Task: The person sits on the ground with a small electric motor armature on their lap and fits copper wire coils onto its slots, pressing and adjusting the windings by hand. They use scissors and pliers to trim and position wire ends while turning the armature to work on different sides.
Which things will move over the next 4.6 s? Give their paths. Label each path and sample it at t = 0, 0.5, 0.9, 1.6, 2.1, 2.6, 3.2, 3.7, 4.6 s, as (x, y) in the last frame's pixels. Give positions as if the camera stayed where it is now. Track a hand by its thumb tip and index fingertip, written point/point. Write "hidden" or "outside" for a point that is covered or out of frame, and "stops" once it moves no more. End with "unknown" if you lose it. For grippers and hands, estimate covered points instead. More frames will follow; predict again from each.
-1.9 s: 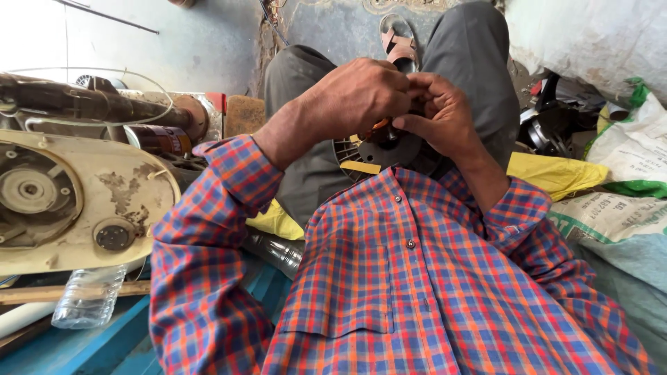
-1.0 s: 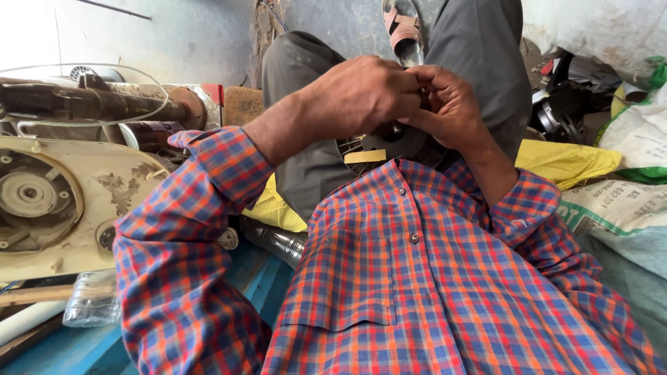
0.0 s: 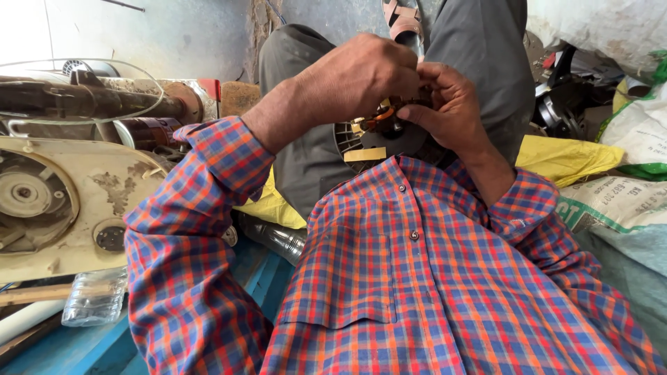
slotted motor armature with metal shaft: (396, 105) (400, 119) (389, 97) (382, 102) (391, 100) (373, 104) (375, 102) (375, 102) (384, 100)
tan insulation paper strip: (366, 154) (366, 154) (366, 154) hidden hidden (367, 149) (402, 141) (399, 113) (408, 92)
left hand: (406, 93)/(397, 90) (410, 101)/(396, 104) (387, 110)/(404, 57) (393, 111)/(389, 97) (389, 105)/(395, 85) (355, 159)/(359, 142) (381, 141)/(379, 130) (403, 128)/(386, 105) (398, 104)/(376, 50)
right hand: (401, 113)/(405, 73) (400, 111)/(401, 75) (396, 113)/(404, 67) (399, 113)/(403, 96) (408, 103)/(408, 88) (409, 113)/(419, 89) (422, 143)/(421, 130) (412, 120)/(414, 111) (411, 102)/(432, 60)

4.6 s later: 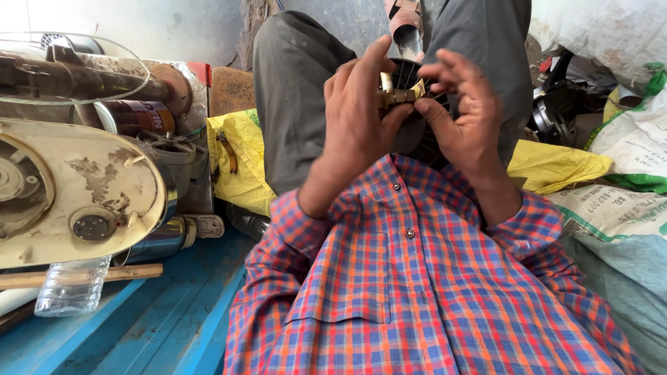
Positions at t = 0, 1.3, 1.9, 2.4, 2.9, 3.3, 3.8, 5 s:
slotted motor armature with metal shaft: (394, 98) (400, 127) (403, 104) (397, 100) (400, 95) (402, 98) (410, 103) (385, 114)
tan insulation paper strip: (418, 90) hidden (424, 95) (418, 94) (418, 97) (418, 100) (418, 103) hidden
left hand: (407, 102)/(389, 45) (425, 103)/(412, 104) (416, 92)/(445, 80) (404, 120)/(403, 89) (425, 118)/(423, 94) (420, 118)/(421, 93) (415, 117)/(414, 105) (381, 134)/(383, 116)
right hand: (419, 100)/(444, 57) (413, 118)/(426, 73) (415, 116)/(432, 64) (417, 115)/(427, 82) (420, 110)/(424, 88) (422, 113)/(426, 89) (423, 109)/(426, 94) (414, 114)/(408, 105)

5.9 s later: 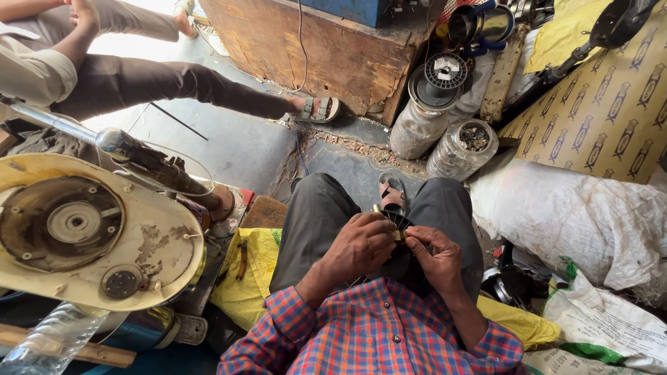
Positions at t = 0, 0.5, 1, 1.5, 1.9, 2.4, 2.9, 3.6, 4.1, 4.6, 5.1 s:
slotted motor armature with metal shaft: (394, 235) (392, 235) (393, 230) (394, 234) (394, 231) (390, 229) (408, 244) (392, 243) stops
thin copper wire: hidden hidden hidden hidden hidden hidden hidden hidden (375, 211) (391, 228) (383, 219)
left hand: (394, 246)/(397, 236) (394, 243)/(399, 235) (393, 242)/(395, 233) (397, 240)/(394, 235) (398, 242)/(396, 235) (393, 240)/(390, 232) (336, 219)/(336, 211) (382, 238)/(387, 239) (367, 241)/(367, 238) (390, 272)/(386, 267) (379, 240)/(376, 235)
right hand: (411, 242)/(410, 232) (412, 244)/(411, 233) (412, 237)/(410, 227) (409, 243)/(412, 232) (410, 239)/(413, 227) (413, 235)/(411, 226) (401, 216)/(383, 210) (384, 232)/(386, 222) (376, 213)/(381, 205) (392, 228)/(398, 219) (378, 218)/(389, 211)

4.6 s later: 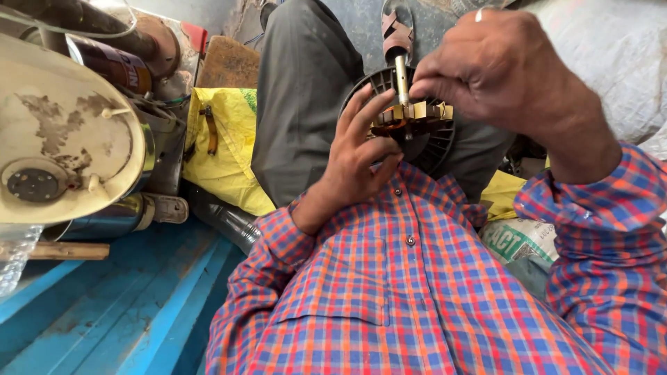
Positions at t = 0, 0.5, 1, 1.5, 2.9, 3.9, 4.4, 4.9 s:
thin copper wire: (410, 94) (399, 79) (414, 93) (410, 79) (448, 114) (411, 169) hidden hidden
left hand: (399, 155)/(395, 148) (387, 110)/(383, 104) (372, 140)/(371, 134) (355, 88)/(351, 85) (420, 85)/(415, 80) (417, 78)/(419, 72) (412, 88)/(408, 79) (428, 81)/(416, 78)
right hand: (416, 96)/(427, 79) (399, 78)/(418, 66) (414, 94)/(431, 77) (429, 81)/(437, 67) (453, 116)/(460, 114) (437, 173)/(435, 174) (466, 108)/(461, 105) (441, 53)/(444, 43)

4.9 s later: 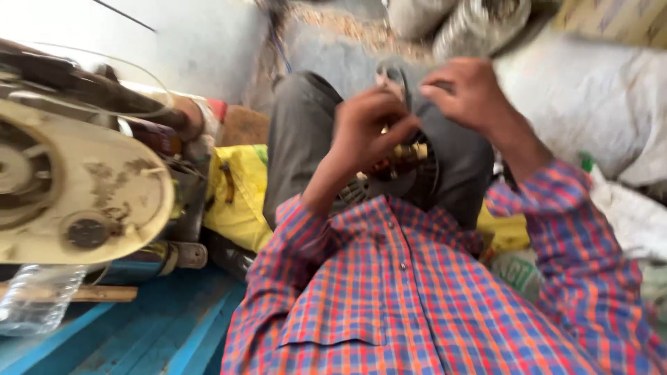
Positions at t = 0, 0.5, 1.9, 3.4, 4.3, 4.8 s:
left hand: (412, 119)/(403, 118) (395, 130)/(391, 123) (394, 169)/(402, 149) (409, 180)/(402, 151) (413, 189)/(403, 151) (409, 191)/(404, 155)
right hand: (424, 96)/(426, 89) (420, 168)/(424, 163) (413, 162)/(416, 150) (414, 168)/(419, 151) (432, 161)/(434, 133) (404, 141)/(390, 138)

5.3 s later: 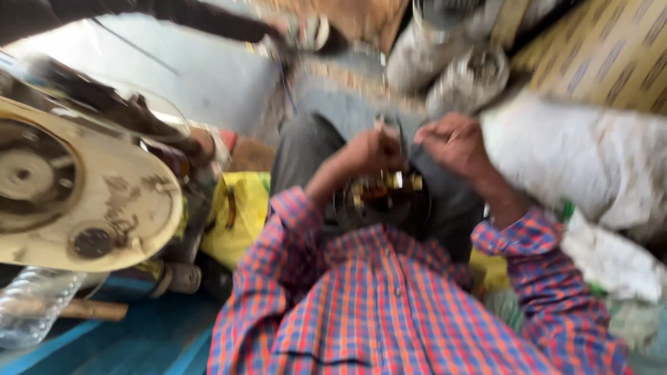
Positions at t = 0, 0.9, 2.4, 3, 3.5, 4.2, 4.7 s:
slotted motor armature with metal shaft: (388, 184) (409, 148) (409, 148) (409, 148) (409, 148) (409, 148) (398, 157)
thin copper wire: hidden (456, 121) (410, 123) (407, 123) (403, 141) (399, 133) hidden
left hand: (402, 166)/(394, 159) (397, 176)/(406, 168) (406, 137)/(397, 136) (412, 155)/(404, 150) (388, 187)/(383, 184) (389, 177)/(387, 171) (389, 173)/(377, 131)
right hand: (420, 139)/(423, 133) (411, 197)/(411, 194) (415, 118)/(417, 112) (408, 127)/(411, 120) (407, 140)/(415, 138) (402, 136)/(403, 130) (442, 143)/(455, 120)

